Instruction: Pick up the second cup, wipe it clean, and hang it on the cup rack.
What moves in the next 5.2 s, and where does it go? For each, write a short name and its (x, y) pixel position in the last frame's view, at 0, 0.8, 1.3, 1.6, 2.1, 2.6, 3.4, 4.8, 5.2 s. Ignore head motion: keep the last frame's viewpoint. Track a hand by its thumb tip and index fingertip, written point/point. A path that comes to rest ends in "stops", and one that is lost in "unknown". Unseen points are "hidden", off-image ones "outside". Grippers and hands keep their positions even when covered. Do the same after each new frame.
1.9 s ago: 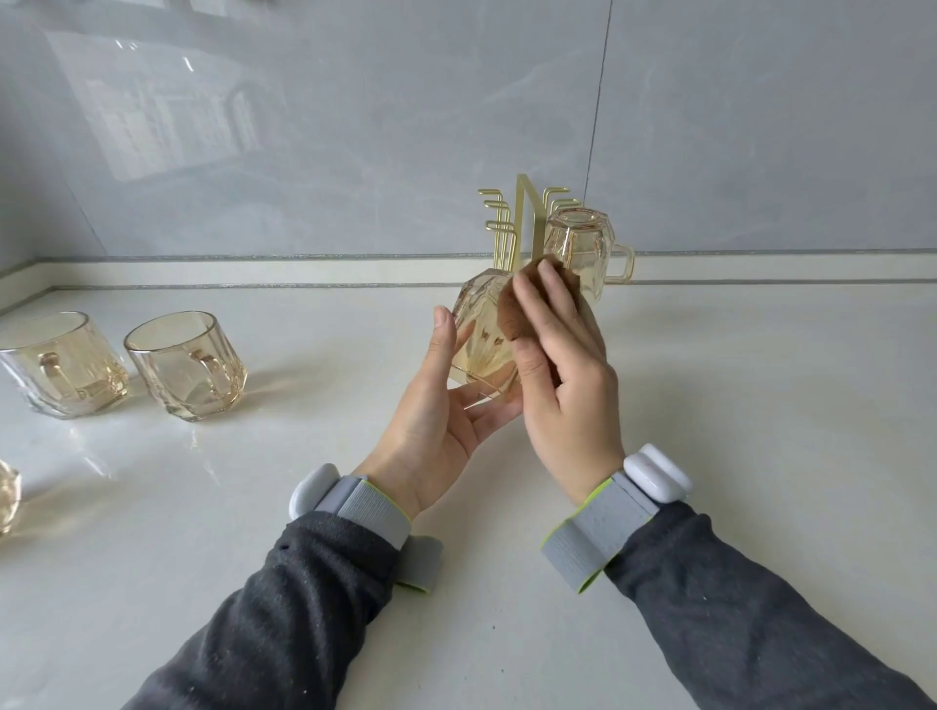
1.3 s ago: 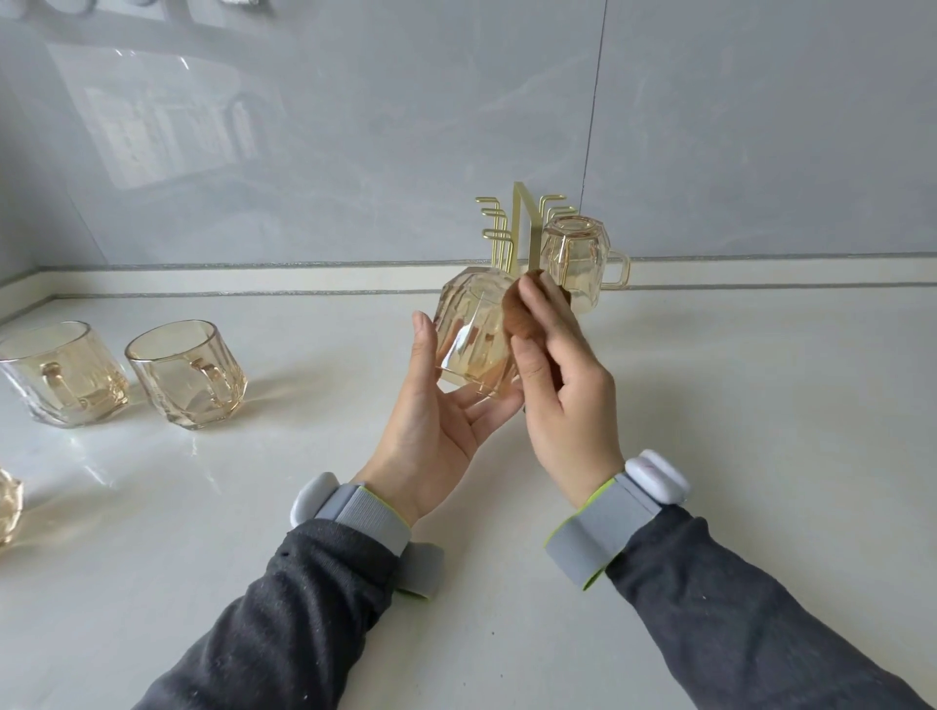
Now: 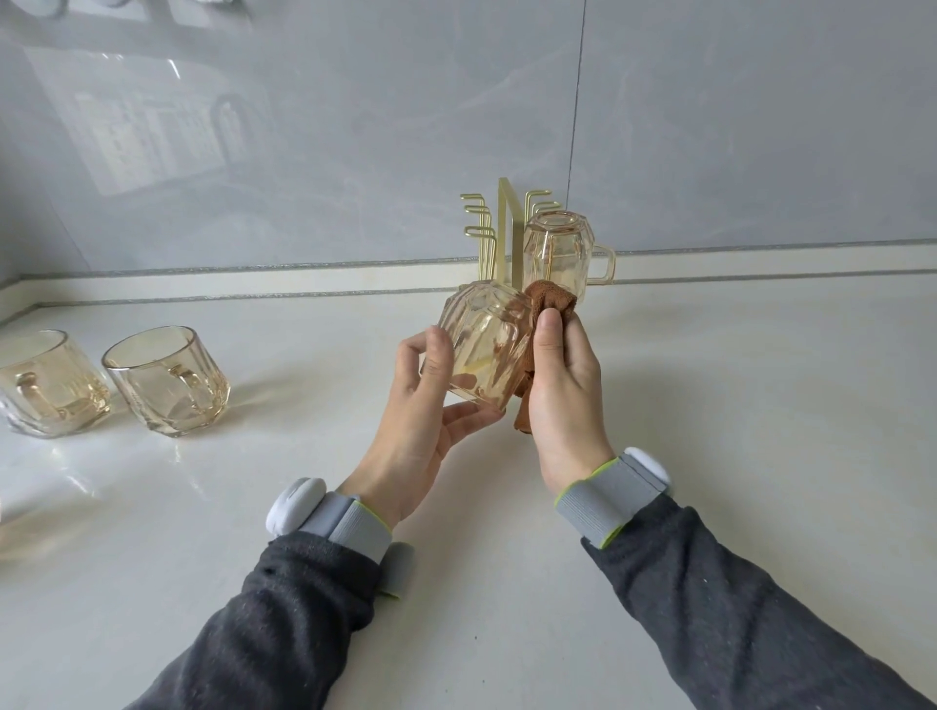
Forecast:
amber faceted glass mug: (483, 343) (472, 350) (435, 327) (417, 319) (465, 339) (459, 346) (460, 331) (444, 347) (380, 320)
brown cleaning cloth: (540, 331) (530, 318) (436, 344) (437, 348) (524, 312) (483, 309) (526, 317) (495, 314) (437, 345)
left hand: (444, 318)/(465, 339) (430, 318)/(470, 353) (385, 322)/(457, 330) (365, 318)/(442, 327) (421, 316)/(459, 340) (428, 324)/(457, 347) (391, 319)/(472, 345) (423, 319)/(467, 345) (338, 319)/(433, 322)
right hand: (547, 306)/(521, 298) (530, 315)/(514, 295) (443, 379)/(418, 341) (455, 376)/(427, 339) (521, 325)/(519, 283) (471, 346)/(453, 314) (524, 318)/(506, 298) (482, 339)/(480, 303) (430, 371)/(422, 332)

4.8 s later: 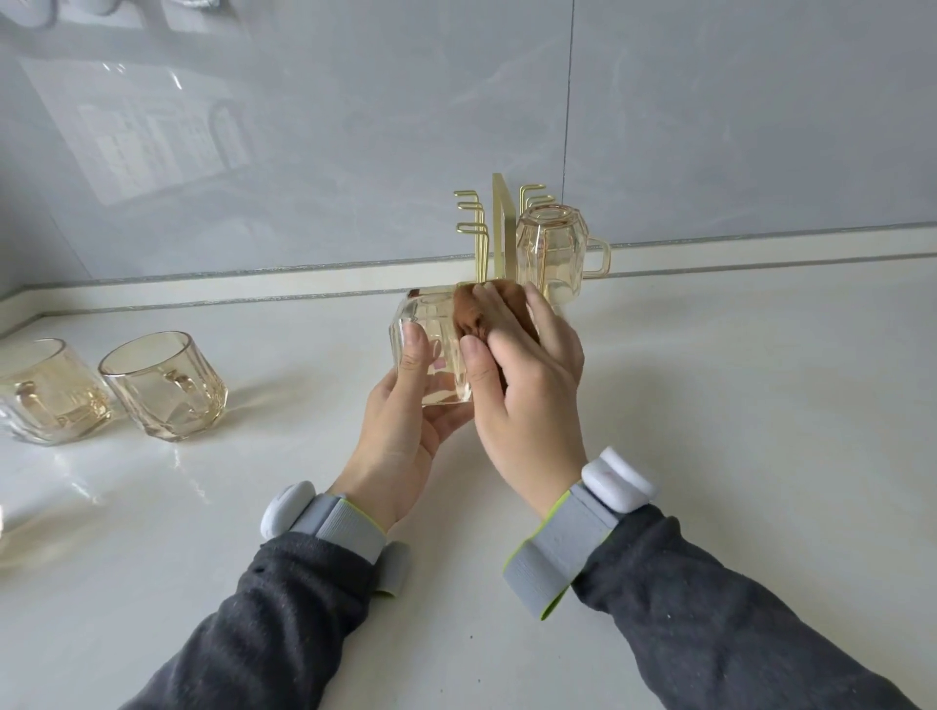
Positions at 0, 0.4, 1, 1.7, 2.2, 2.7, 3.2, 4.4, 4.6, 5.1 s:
amber faceted glass mug: (436, 345) (371, 320) (443, 343) (378, 323) (393, 337) (449, 363) (454, 371) (422, 347) (442, 353) (472, 383)
brown cleaning cloth: (486, 310) (427, 343) (491, 311) (439, 346) (529, 370) (497, 343) (482, 349) (454, 337) (491, 336) (488, 329)
left hand: (412, 318)/(460, 343) (328, 319)/(425, 321) (441, 329)/(473, 343) (342, 316)/(406, 324) (442, 330)/(398, 338) (500, 399)/(419, 343) (492, 412)/(431, 346) (483, 380)/(400, 339) (496, 389)/(411, 339) (510, 430)/(455, 355)
right hand: (472, 336)/(471, 300) (420, 370)/(412, 330) (489, 321)/(483, 288) (443, 366)/(425, 335) (557, 325)/(526, 324) (514, 292)/(471, 303) (497, 312)/(467, 305) (470, 340)/(465, 300) (505, 308)/(472, 306) (505, 306)/(470, 320)

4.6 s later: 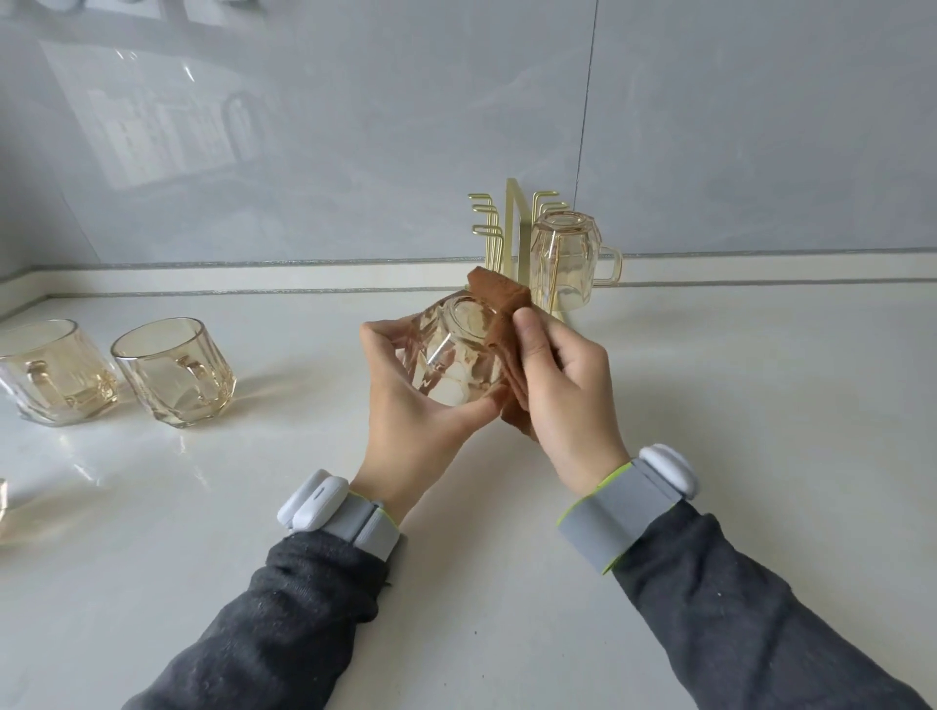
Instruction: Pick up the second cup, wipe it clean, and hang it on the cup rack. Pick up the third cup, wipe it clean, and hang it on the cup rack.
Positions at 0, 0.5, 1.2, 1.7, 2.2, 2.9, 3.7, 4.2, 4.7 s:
amber faceted glass mug: (455, 351) (484, 383) (434, 336) (445, 340) (482, 232) (577, 132) (562, 186) (555, 220) (557, 216)
brown cleaning cloth: (505, 337) (502, 329) (488, 344) (528, 346) (563, 285) hidden hidden hidden (607, 226)
left hand: (507, 389)/(425, 335) (519, 430)/(469, 353) (489, 367)/(401, 334) (495, 367)/(414, 330) (540, 262)/(454, 220) (627, 143)/(553, 119) (576, 164)/(550, 141) (564, 203)/(533, 216) (554, 184)/(540, 189)
right hand: (521, 309)/(488, 305) (521, 308)/(485, 319) (510, 338)/(498, 303) (552, 342)/(531, 304) (553, 208)/(545, 215) (647, 119)/(632, 133) (617, 188)/(603, 193) (599, 234)/(586, 241) (611, 171)/(605, 184)

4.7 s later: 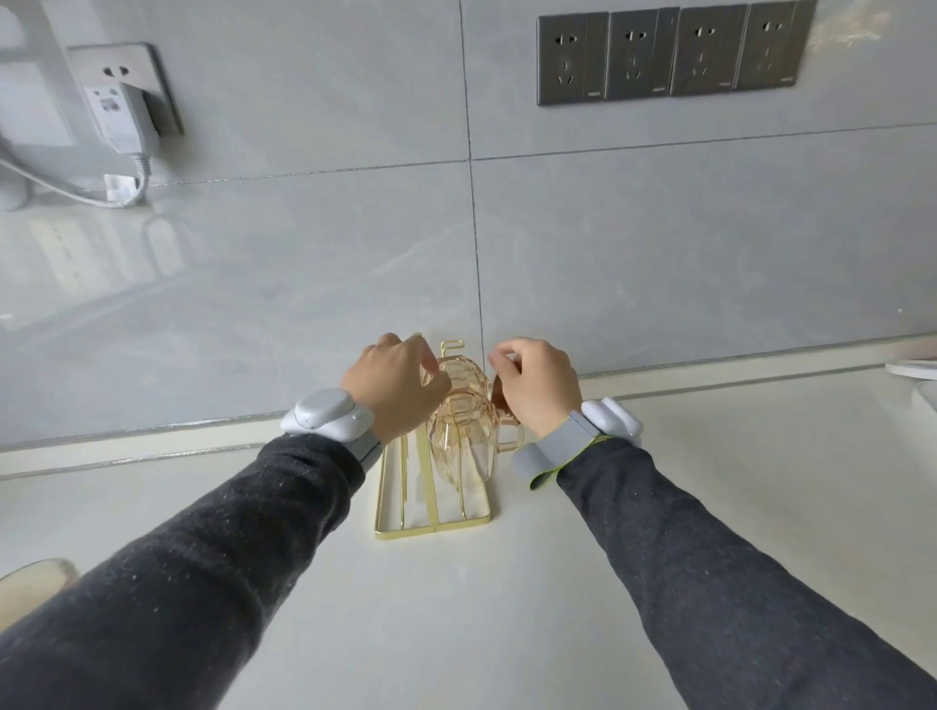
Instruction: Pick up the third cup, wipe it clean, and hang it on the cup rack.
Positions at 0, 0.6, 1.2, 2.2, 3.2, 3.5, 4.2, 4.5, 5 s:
amber faceted glass mug: (32, 597) (32, 597) (32, 597) (63, 627) (351, 617) (380, 619) (360, 582) (373, 570) (381, 561)
brown cleaning cloth: (501, 398) (351, 621) outside (303, 700) (403, 673) (419, 675) (390, 654) (411, 617) (381, 584)
left hand: (443, 371)/(432, 372) (282, 620)/(275, 618) outside/(35, 690) (50, 665)/(77, 685) (348, 672)/outside (365, 688)/outside (334, 573)/(352, 573) (354, 557)/(360, 561) (357, 581)/(344, 529)
right hand: (496, 351)/(495, 356) (309, 549)/(332, 532) outside/(124, 699) (305, 693)/(322, 652) (375, 604)/(373, 651) (387, 649)/(391, 645) (390, 639)/(374, 640) (423, 578)/(414, 595) (389, 591)/(376, 545)

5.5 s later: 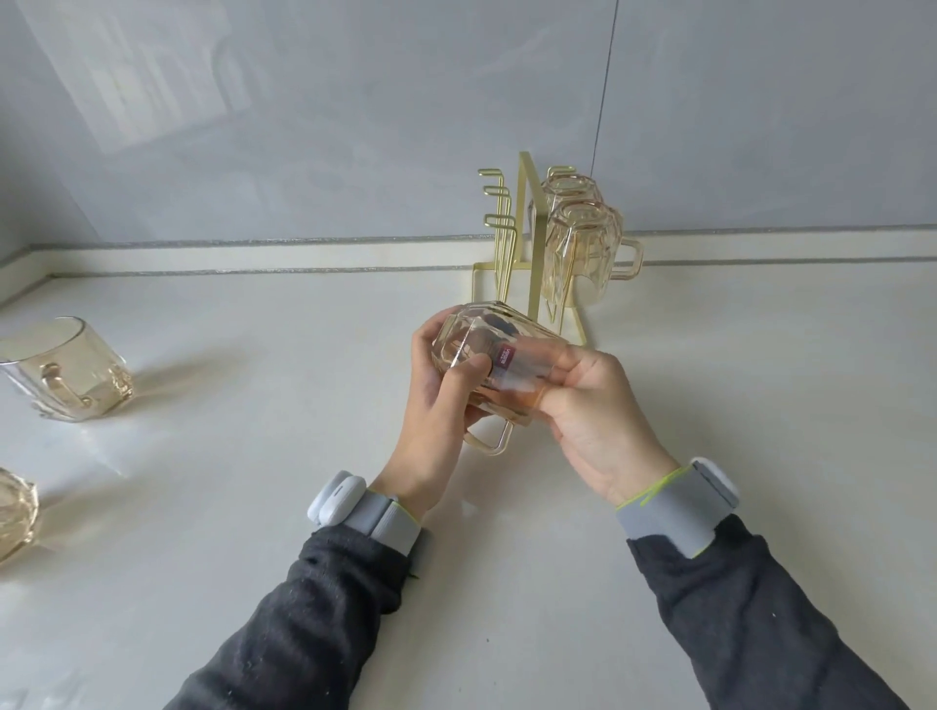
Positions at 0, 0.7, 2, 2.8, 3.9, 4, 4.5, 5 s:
amber faceted glass mug: (496, 359) (508, 362) (530, 362) (516, 358) (497, 339) (481, 332) (440, 328) (449, 328)
brown cleaning cloth: (505, 366) (512, 366) (527, 358) (517, 355) (491, 337) (489, 334) (552, 396) (528, 387)
left hand: (478, 359)/(468, 319) (499, 365)/(475, 317) (524, 377)/(497, 292) (514, 352)/(506, 319) (524, 385)/(460, 290) (509, 368)/(449, 293) (482, 342)/(406, 289) (483, 344)/(414, 291)
right hand: (495, 385)/(493, 341) (513, 365)/(495, 322) (530, 348)/(509, 317) (506, 373)/(488, 341) (515, 353)/(499, 334) (516, 350)/(504, 343) (591, 318)/(565, 351) (519, 363)/(503, 340)

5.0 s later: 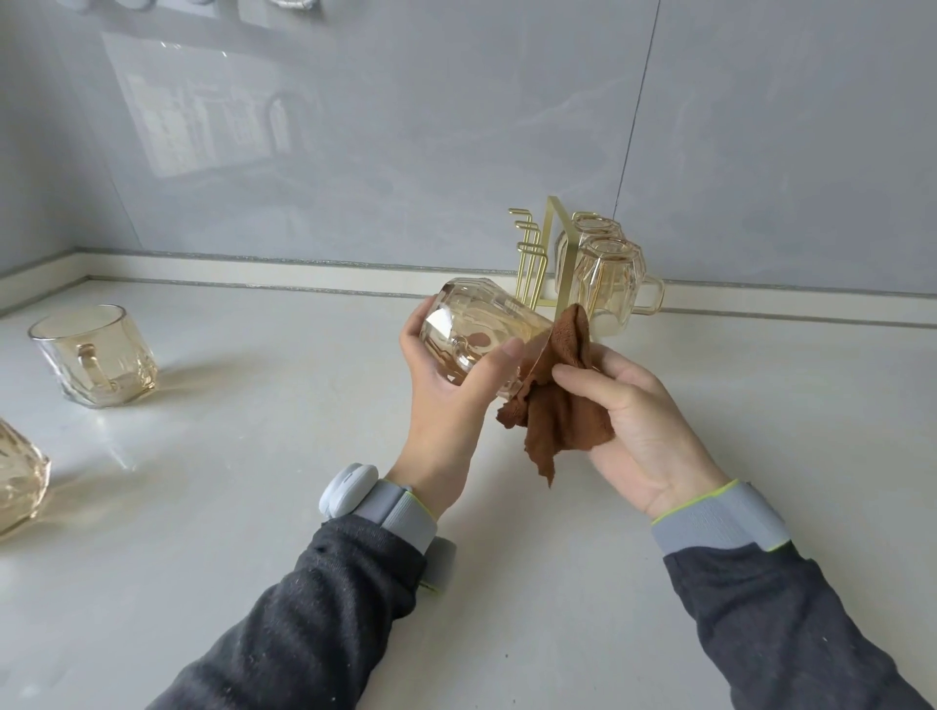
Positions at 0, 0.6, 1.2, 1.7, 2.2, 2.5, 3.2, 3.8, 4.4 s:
amber faceted glass mug: (485, 335) (503, 334) (523, 351) (511, 344) (507, 347) (523, 350) (521, 352) (503, 343) (535, 348)
left hand: (520, 349)/(451, 301) (527, 367)/(481, 310) (529, 386)/(512, 321) (535, 383)/(482, 307) (530, 373)/(482, 314) (536, 382)/(498, 323) (530, 376)/(498, 321) (528, 374)/(480, 307) (531, 370)/(496, 289)
right hand: (551, 373)/(534, 352) (563, 361)/(517, 321) (558, 359)/(510, 319) (548, 361)/(517, 339) (545, 357)/(517, 345) (550, 368)/(516, 331) (539, 361)/(499, 349) (540, 361)/(516, 352) (543, 388)/(530, 322)

